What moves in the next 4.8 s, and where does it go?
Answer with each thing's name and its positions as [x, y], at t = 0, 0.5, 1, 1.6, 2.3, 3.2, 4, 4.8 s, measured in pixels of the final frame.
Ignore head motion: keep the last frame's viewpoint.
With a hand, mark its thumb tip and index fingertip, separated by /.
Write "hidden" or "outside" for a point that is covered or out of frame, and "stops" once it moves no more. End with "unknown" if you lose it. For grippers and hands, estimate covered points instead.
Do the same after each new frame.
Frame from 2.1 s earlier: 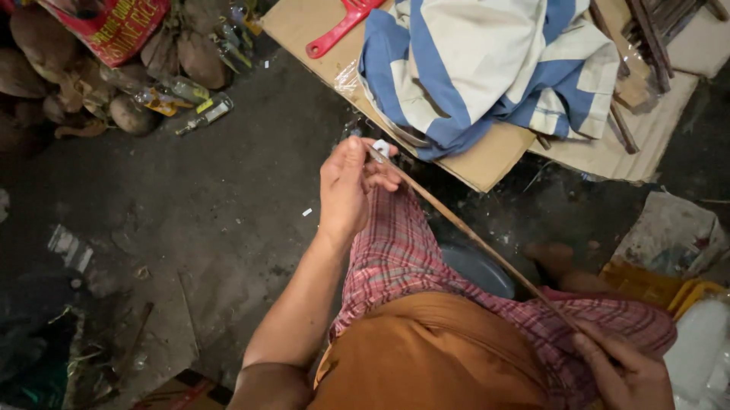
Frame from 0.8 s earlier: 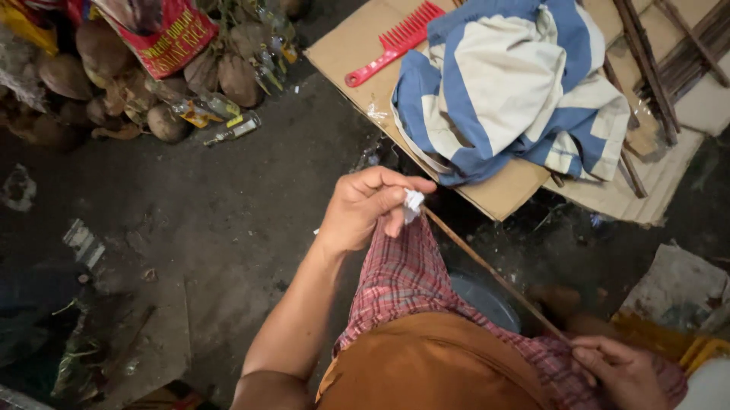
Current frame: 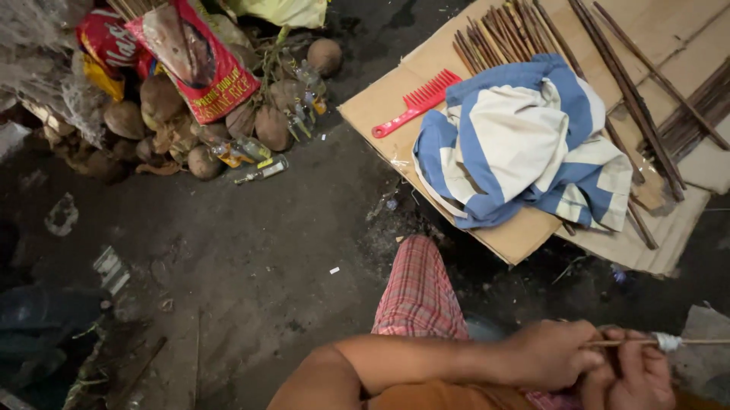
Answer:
long thin wooden stick: [684, 342] [647, 309] [666, 311] [678, 313] [667, 316] [659, 313] [649, 314] [646, 303]
bunch of white strings: [667, 342] [657, 317] [657, 326] [640, 317] [632, 322] [627, 325] [623, 318] [623, 315]
left hand: [598, 357]/[583, 351] [519, 281]/[505, 281] [670, 316]/[624, 298] [666, 312]/[602, 291] [656, 312]/[597, 299] [644, 306]/[593, 298] [648, 310]/[591, 302] [634, 295]/[583, 292]
right hand: [638, 340]/[627, 340] outside/[711, 352] outside [651, 323]/[650, 316] [673, 328]/[668, 324] [673, 329]/[660, 328] [623, 316]/[626, 312] [657, 324]/[645, 322]

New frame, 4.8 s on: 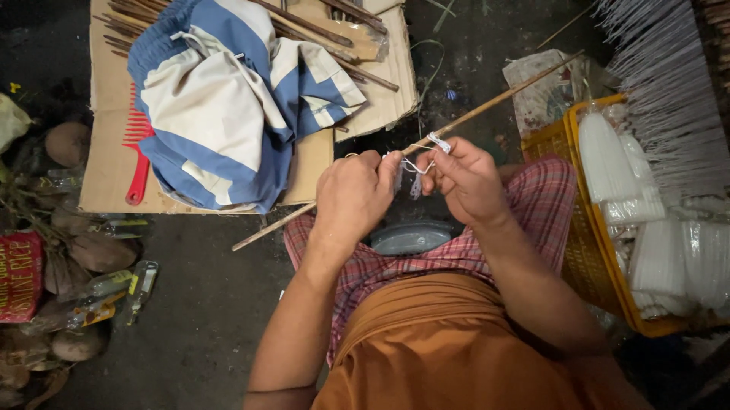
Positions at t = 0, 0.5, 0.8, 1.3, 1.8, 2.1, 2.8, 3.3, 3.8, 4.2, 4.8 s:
long thin wooden stick: [411, 149] [406, 130] [409, 114] [414, 137] [451, 153] [449, 154] [435, 155] [430, 155] [428, 155] [421, 154] [415, 158]
bunch of white strings: [413, 169] [403, 162] [405, 156] [413, 148] [436, 174] [431, 172] [426, 174] [424, 178] [424, 176] [418, 171] [416, 177]
left hand: [395, 155]/[377, 179] [387, 141]/[366, 167] [385, 127]/[364, 155] [404, 142]/[380, 167] [427, 161]/[404, 183] [425, 161]/[405, 183] [419, 160]/[399, 182] [415, 159]/[394, 181] [418, 165]/[394, 183] [407, 165]/[386, 179] [411, 166]/[383, 180]
right hand: [438, 150]/[433, 155] [436, 214]/[435, 215] [438, 223]/[438, 223] [556, 258]/[569, 259] [432, 169]/[442, 184] [439, 176]/[441, 168] [432, 183]/[437, 167] [439, 166]/[436, 167] [441, 164]/[436, 162] [467, 151]/[460, 155] [489, 138]/[477, 149]

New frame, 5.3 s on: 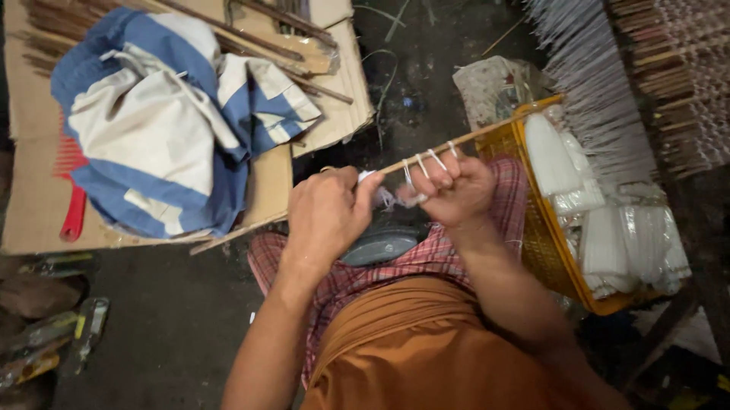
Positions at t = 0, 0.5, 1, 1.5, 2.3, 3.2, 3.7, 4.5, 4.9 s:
long thin wooden stick: [386, 171] [367, 166] [347, 140] [350, 155] [360, 165] [389, 149] [390, 151] [397, 151] [396, 154]
bunch of white strings: [388, 190] [352, 192] [339, 181] [348, 176] [359, 185] [361, 185] stops
left hand: [379, 177]/[353, 196] [351, 174]/[330, 192] [330, 148]/[307, 176] [342, 161]/[322, 184] [359, 169]/[338, 188] [352, 167]/[334, 193] [358, 169]/[334, 196] [353, 168]/[342, 193] [352, 169]/[343, 193]
right hand: [462, 167]/[459, 179] [493, 144]/[490, 147] [447, 171]/[446, 182] [437, 149]/[448, 122] [398, 157]/[387, 159] [375, 174]/[371, 165] [387, 163]/[383, 163] [377, 172]/[371, 169] [379, 171]/[379, 171]

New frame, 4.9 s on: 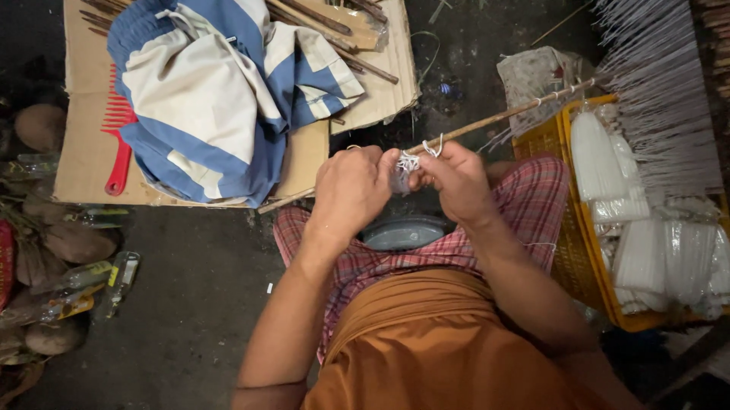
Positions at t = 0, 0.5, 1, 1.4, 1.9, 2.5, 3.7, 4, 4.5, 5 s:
long thin wooden stick: [440, 140] [441, 139] [438, 136] [434, 139] [431, 143] [440, 152] [415, 126] [422, 103] [433, 111] [451, 93]
bunch of white strings: [405, 170] [403, 169] [405, 167] [403, 176] [409, 175] [420, 177] [387, 167] [384, 170] [395, 167] [401, 153]
left hand: [393, 151]/[380, 175] [399, 156]/[379, 176] [393, 156]/[374, 174] [392, 157]/[370, 175] [395, 159]/[371, 178] [408, 162]/[383, 181] [384, 139]/[381, 122] [387, 122]/[386, 118] [391, 130]/[389, 133] [404, 114]/[398, 117]
right hand: [418, 156]/[418, 156] [411, 163]/[411, 166] [443, 147]/[438, 145] [461, 138]/[452, 139] [483, 133]/[475, 135] [491, 160]/[480, 165] [483, 169]/[478, 176] [475, 171]/[471, 177] [419, 251]/[404, 253] [410, 242]/[408, 240]

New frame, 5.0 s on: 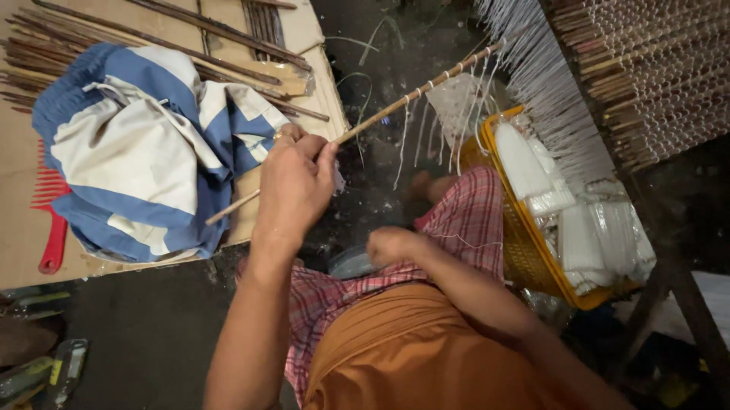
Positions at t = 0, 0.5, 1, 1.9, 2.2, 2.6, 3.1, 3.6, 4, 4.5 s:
long thin wooden stick: [371, 121] [383, 149] [434, 130] [429, 136] stops
bunch of white strings: [338, 179] [353, 188] [346, 187] [350, 185] [351, 190] [352, 185] [352, 196] [354, 191] [355, 195] [356, 197]
left hand: [333, 144]/[330, 148] [354, 170]/[342, 143] [343, 172]/[321, 197] [343, 179]/[326, 198] [347, 178]/[327, 197] [346, 178]/[326, 198] [341, 178]/[330, 199] [343, 175]/[326, 198] [345, 178]/[327, 200] [355, 177]/[326, 198]
right hand: [372, 264]/[371, 263] [376, 151]/[369, 151] [353, 185]/[353, 166] [369, 180]/[366, 173] [362, 182]/[362, 175] [384, 163]/[381, 156] [356, 187]/[356, 181] [369, 181]/[367, 175] [371, 172]/[368, 177] [377, 168]/[373, 174]

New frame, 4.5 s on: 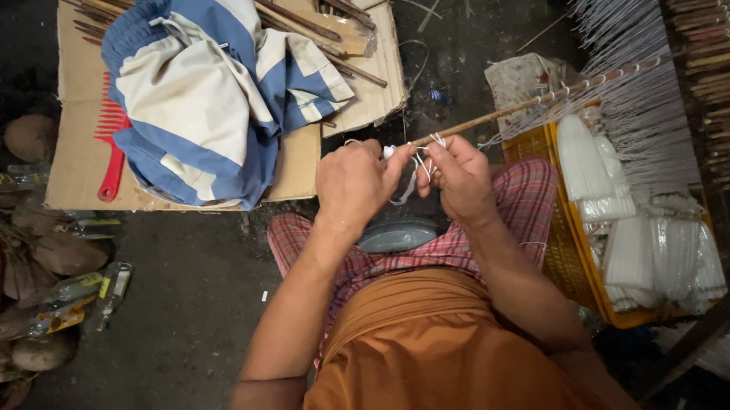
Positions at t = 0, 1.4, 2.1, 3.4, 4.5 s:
long thin wooden stick: [500, 113] [508, 124] [504, 118] [497, 108] [504, 108]
right hand: [432, 144]/[426, 150] [483, 155]/[479, 163] [544, 131]/[542, 135] [457, 122]/[431, 119] [426, 150]/[422, 148]

